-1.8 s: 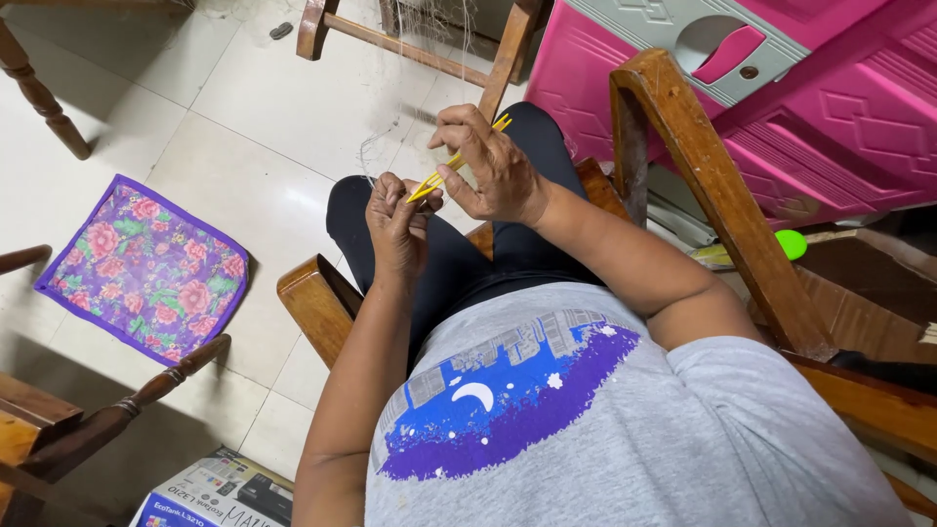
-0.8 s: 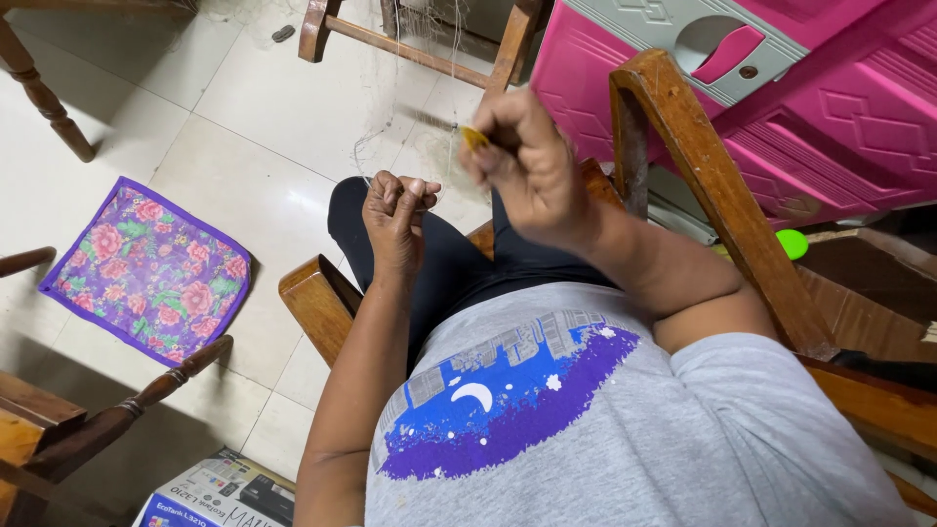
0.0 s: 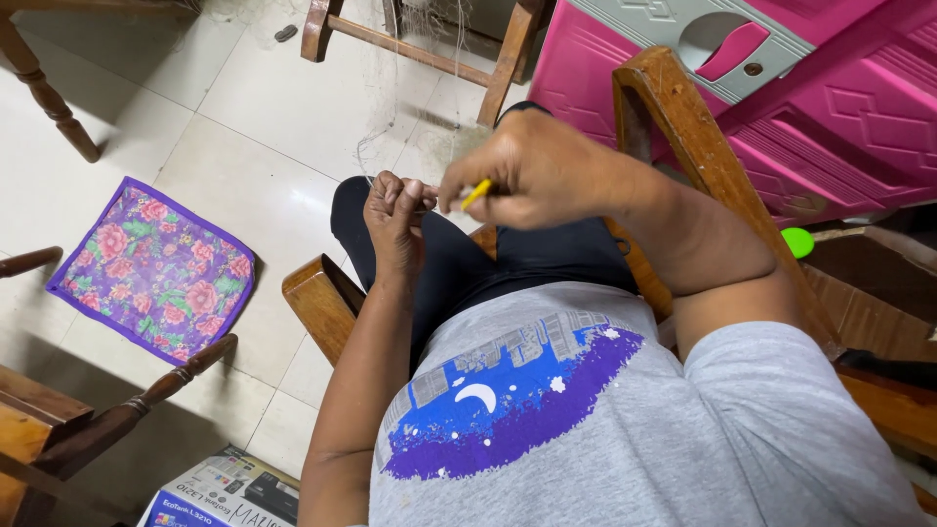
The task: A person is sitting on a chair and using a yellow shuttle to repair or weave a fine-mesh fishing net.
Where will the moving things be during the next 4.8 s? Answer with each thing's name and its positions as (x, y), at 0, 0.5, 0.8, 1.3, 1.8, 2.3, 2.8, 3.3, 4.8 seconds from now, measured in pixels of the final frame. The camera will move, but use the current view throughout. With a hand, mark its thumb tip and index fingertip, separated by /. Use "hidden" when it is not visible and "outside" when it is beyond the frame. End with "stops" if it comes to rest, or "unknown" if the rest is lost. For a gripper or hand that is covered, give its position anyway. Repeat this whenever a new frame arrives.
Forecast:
yellow netting shuttle: (479, 192) (494, 240) (468, 258) (499, 170) (485, 153) (432, 196) (473, 201) (454, 264) (468, 131)
left hand: (418, 179)/(391, 197) (435, 178)/(397, 200) (418, 177)/(394, 197) (415, 176)/(394, 195) (416, 177)/(396, 195) (424, 181)/(401, 201) (420, 176)/(398, 199) (443, 184)/(403, 203) (363, 181)/(378, 189)
right hand: (465, 207)/(452, 209) (463, 280)/(451, 291) (437, 299)/(408, 265) (464, 179)/(445, 172) (447, 173)/(454, 174) (415, 197)/(413, 202) (480, 218)/(467, 193) (430, 280)/(409, 280) (465, 132)/(449, 109)

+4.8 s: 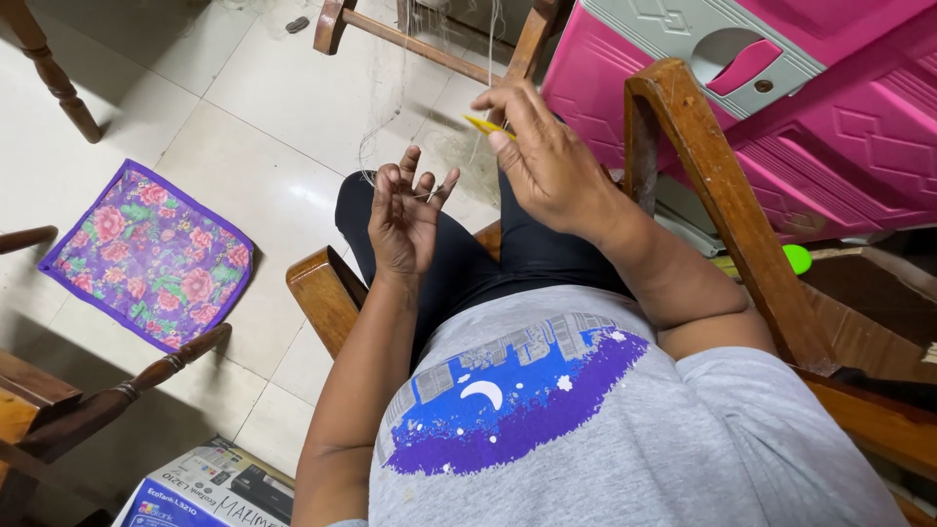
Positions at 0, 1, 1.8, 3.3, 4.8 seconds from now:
yellow netting shuttle: (495, 130) (453, 146) (447, 65) (444, 212) (481, 317)
left hand: (382, 175)/(396, 184) (386, 174)/(402, 180) (394, 173)/(411, 184) (396, 172)/(416, 181) (429, 193)/(408, 186)
right hand: (493, 130)/(477, 107) (459, 153)/(454, 146) (419, 145)/(432, 146) (441, 250)/(444, 257) (470, 320)/(444, 331)

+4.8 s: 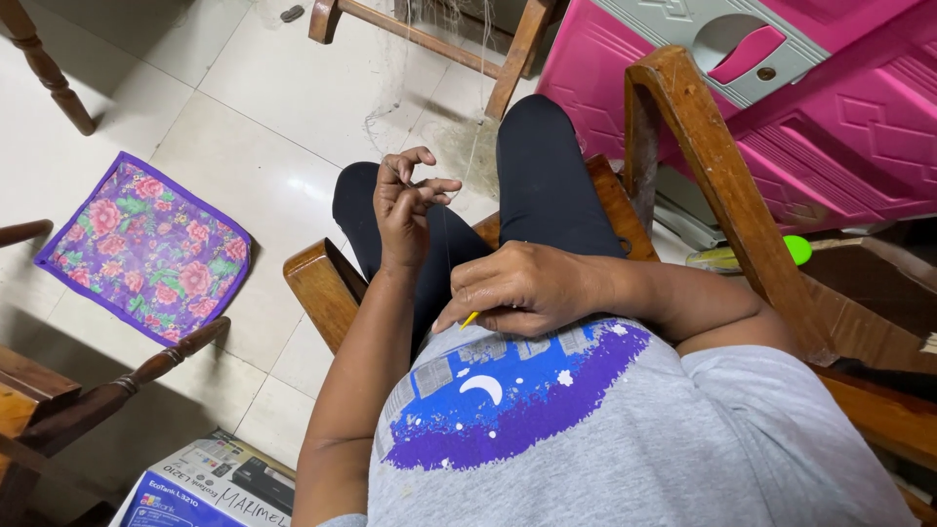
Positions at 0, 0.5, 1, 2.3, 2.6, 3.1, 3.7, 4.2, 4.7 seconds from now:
yellow netting shuttle: (477, 312) (470, 222) (508, 125) (458, 178) (495, 267) (536, 212) (536, 217) (524, 234) (553, 198)
fine-mesh fishing net: (423, 76) (428, 72) (427, 69) (444, 77) (440, 74) (447, 77) (448, 79) (454, 78) (457, 79)
left hand: (425, 185)/(404, 179) (444, 174)/(415, 182) (444, 173)/(417, 182) (451, 185)/(419, 190) (439, 169)/(413, 183) (459, 180)/(432, 191) (440, 196)/(421, 188) (440, 199)/(419, 185) (446, 178)/(424, 180)
right hand: (466, 315)/(439, 327) (447, 240)/(427, 239) (463, 141)/(450, 148) (440, 202)/(439, 190) (489, 270)/(471, 260) (497, 212)/(484, 209) (493, 213)/(481, 210) (485, 219)/(472, 219) (513, 186)/(501, 184)

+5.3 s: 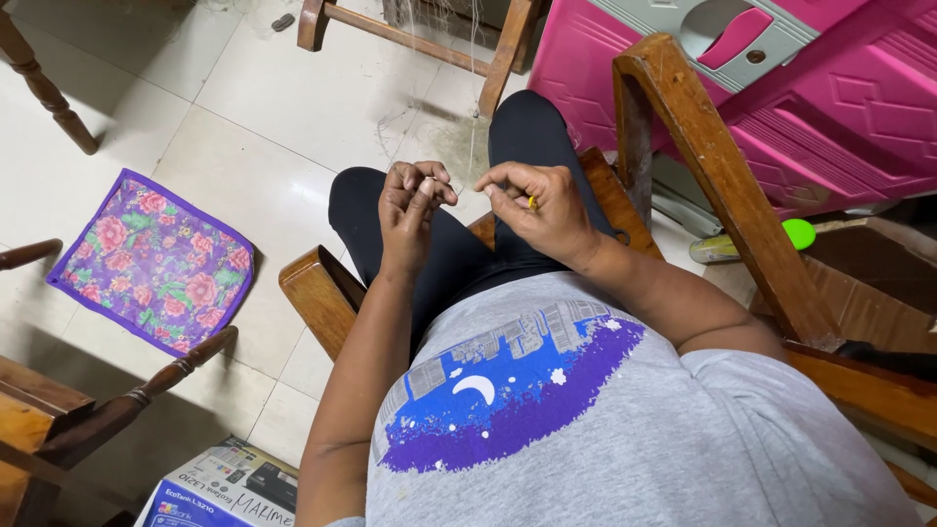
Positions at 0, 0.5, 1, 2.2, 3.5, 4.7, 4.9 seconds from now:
yellow netting shuttle: (531, 202) (513, 229) (534, 241) (468, 184) (510, 257) (490, 183) (486, 186)
fine-mesh fishing net: (433, 81) (437, 81) (433, 81) (438, 80) (421, 80) (451, 81) (453, 80)
left hand: (428, 178)/(410, 185) (459, 196)/(424, 189) (400, 188)/(399, 176) (368, 203)/(424, 186) (376, 198)/(405, 178) (413, 222)/(444, 180) (372, 204)/(440, 179)
right hand: (490, 190)/(478, 189) (473, 228)/(461, 225) (508, 229)/(506, 212) (471, 180)/(471, 179) (480, 254)/(479, 254) (494, 173)/(493, 179) (487, 174)/(489, 180)

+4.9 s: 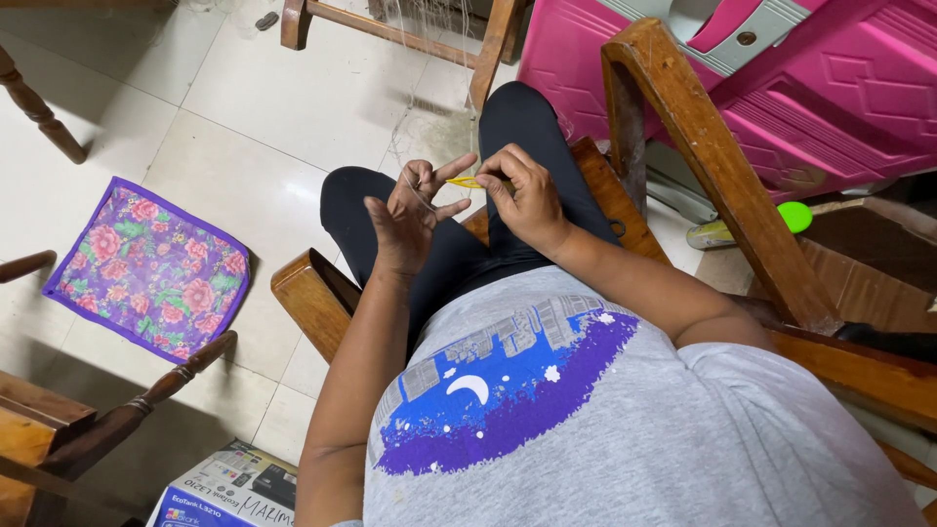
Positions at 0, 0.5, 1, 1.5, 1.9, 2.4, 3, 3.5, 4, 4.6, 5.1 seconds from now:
yellow netting shuttle: (476, 183) (460, 184) (427, 180) (449, 184) (515, 170) (548, 176) (502, 153) (499, 157) (466, 171) (497, 190) (507, 187)
fine-mesh fishing net: (436, 78) (436, 80) (428, 79) (427, 77) (417, 76) (427, 76) (425, 74) (427, 75) (434, 75) (420, 75) (423, 71)
left hand: (359, 207)/(429, 179) (333, 189)/(428, 175) (331, 195)/(425, 169) (424, 186)/(424, 170) (417, 204)/(406, 174) (437, 205)/(415, 181) (429, 169)/(425, 173) (424, 169)/(426, 172) (431, 174)/(434, 175) (423, 166)/(419, 174) (396, 168)/(407, 189)
right hand: (477, 172)/(478, 177) (459, 178)/(474, 174) (442, 177)/(424, 152) (446, 182)/(447, 174) (492, 184)/(495, 148) (504, 181)/(486, 191) (468, 157)/(449, 140) (464, 154)/(458, 133) (436, 200)/(432, 192) (467, 207)/(469, 166) (490, 190)/(478, 189)

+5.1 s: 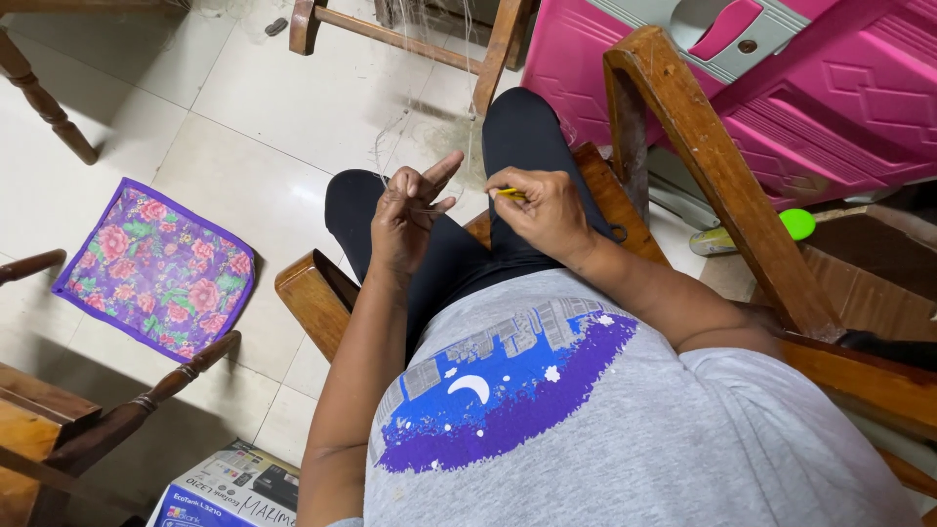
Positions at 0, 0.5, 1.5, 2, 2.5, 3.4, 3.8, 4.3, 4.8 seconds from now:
yellow netting shuttle: (511, 193) (502, 184) (506, 162) (510, 166) (513, 173) (504, 189) (509, 194) (520, 180) (508, 119)
fine-mesh fishing net: (429, 79) (426, 74) (456, 10) (455, 3) (458, 4) (443, 10) (447, 13) (439, 19) (441, 26)
right hand: (494, 196)/(482, 195) (480, 189)/(475, 152) (476, 135)/(477, 133) (482, 140)/(482, 138) (481, 145)/(482, 143) (475, 161)/(477, 160) (476, 165)/(478, 164) (507, 155)/(511, 133) (466, 145)/(481, 151)

